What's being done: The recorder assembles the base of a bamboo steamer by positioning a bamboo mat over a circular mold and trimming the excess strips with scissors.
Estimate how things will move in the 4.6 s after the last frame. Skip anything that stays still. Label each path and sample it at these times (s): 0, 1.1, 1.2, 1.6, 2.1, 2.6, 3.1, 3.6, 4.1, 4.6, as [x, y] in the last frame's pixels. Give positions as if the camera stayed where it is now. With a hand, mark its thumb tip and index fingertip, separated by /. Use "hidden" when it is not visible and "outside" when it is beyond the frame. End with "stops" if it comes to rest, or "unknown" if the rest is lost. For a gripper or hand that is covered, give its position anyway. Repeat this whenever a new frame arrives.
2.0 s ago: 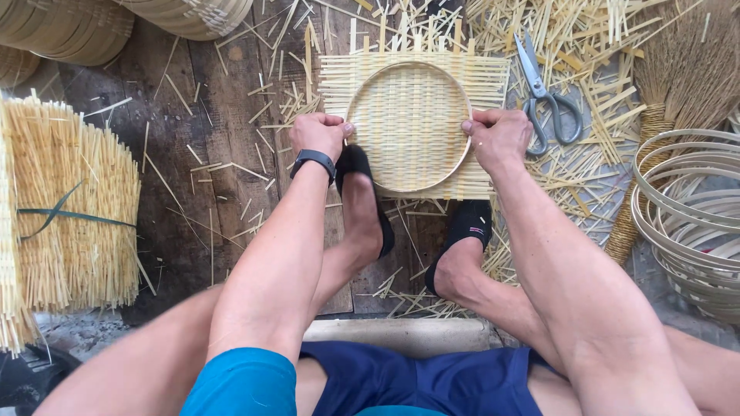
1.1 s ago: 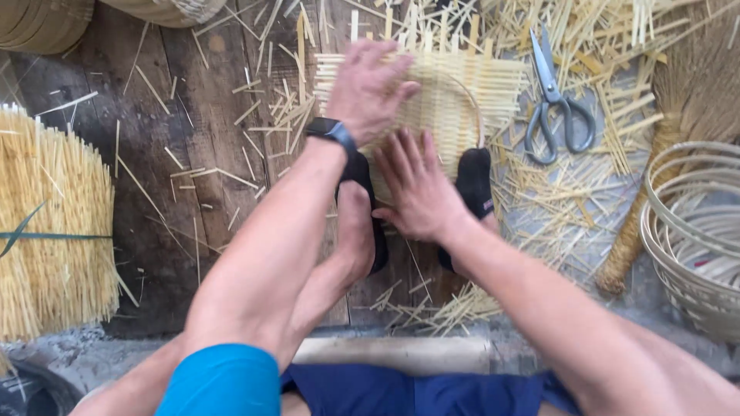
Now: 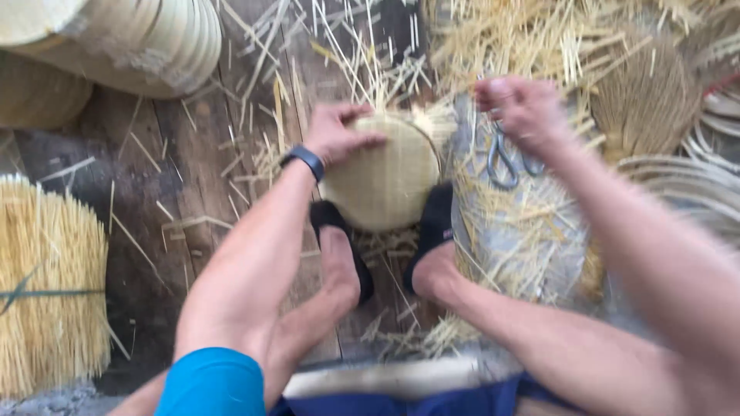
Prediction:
round bamboo hoop: [379, 171] [381, 189] [377, 192] [378, 182] [389, 184] [380, 186] [384, 182] [385, 183] [380, 179] [379, 187]
woven bamboo mat: [382, 171] [390, 188] [388, 193] [385, 189] [391, 190] [374, 192] [373, 181] [374, 178] [369, 170] [369, 173]
large gray scissors: [509, 144] [495, 176] [499, 179] [450, 164] [439, 157] [444, 162] [449, 158] [450, 158] [434, 155] [440, 161]
left hand: [382, 139]/[371, 113] [399, 218]/[404, 182] [388, 226]/[400, 192] [385, 205]/[360, 151] [377, 210]/[390, 149] [377, 212]/[406, 163] [407, 201]/[363, 145] [402, 214]/[385, 146] [392, 203]/[360, 148] [383, 208]/[373, 149]
right hand: [491, 88]/[476, 96] [484, 211]/[493, 195] [478, 211]/[491, 202] [452, 184]/[475, 162] [458, 166]/[478, 157] [466, 162]/[479, 162] [473, 162]/[483, 164] [466, 161]/[482, 157] [451, 168]/[474, 154] [462, 161]/[475, 164]

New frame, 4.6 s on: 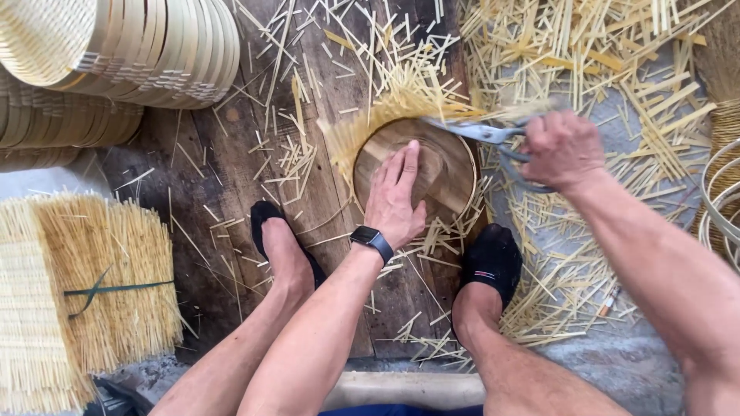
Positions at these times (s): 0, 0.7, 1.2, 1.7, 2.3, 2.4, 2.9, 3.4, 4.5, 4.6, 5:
round bamboo hoop: [415, 179] [421, 188] [414, 182] [416, 190] [407, 191] [416, 191] [409, 197] [418, 185] [436, 185] [427, 190] [434, 197]
woven bamboo mat: [404, 164] [420, 174] [419, 173] hidden hidden hidden hidden hidden hidden hidden hidden
round wooden mold with handle: [415, 178] [421, 187] [415, 183] [416, 190] [407, 191] [416, 191] [409, 197] [418, 185] [435, 187] [427, 191] [432, 199]
large gray scissors: [499, 136] [484, 135] [485, 133] [499, 147] [489, 143] [475, 144] [487, 150] [547, 115] [578, 95] stops
left hand: [421, 201]/[406, 137] [412, 211]/[446, 160] [444, 211]/[436, 181] [432, 231]/[434, 206] [425, 206]/[410, 152] [426, 206]/[421, 153] [413, 210]/[434, 169] [434, 203]/[436, 160] [400, 134]/[388, 130] [374, 166]/[367, 169] [381, 189]/[374, 185]
right hand: [527, 137]/[544, 140] [507, 144]/[538, 131] [518, 140]/[540, 131] [525, 155]/[542, 143] [512, 162]/[538, 143] [498, 161]/[529, 133] [502, 164]/[534, 152] [548, 142]/[564, 151] [527, 150]/[519, 149] [533, 155]/[521, 159] [486, 197]/[492, 196]

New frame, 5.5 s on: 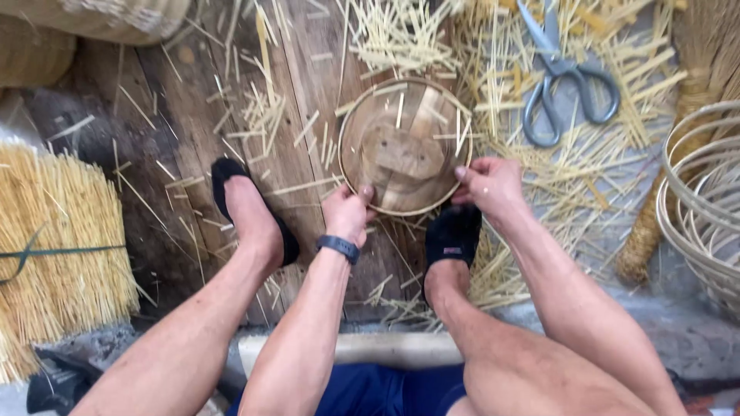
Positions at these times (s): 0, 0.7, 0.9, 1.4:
round bamboo hoop: [405, 147] [396, 142] [374, 147] [334, 69]
woven bamboo mat: hidden [387, 142] [374, 147] [334, 69]
round wooden mold with handle: [405, 149] [430, 158] [529, 138] [494, 139]
left hand: [372, 188]/[369, 178] [340, 146]/[360, 140] [309, 119]/[325, 125] [368, 143]/[373, 118]
right hand: [458, 168]/[459, 173] [448, 163]/[451, 153] [563, 151]/[519, 132] [526, 148]/[493, 140]

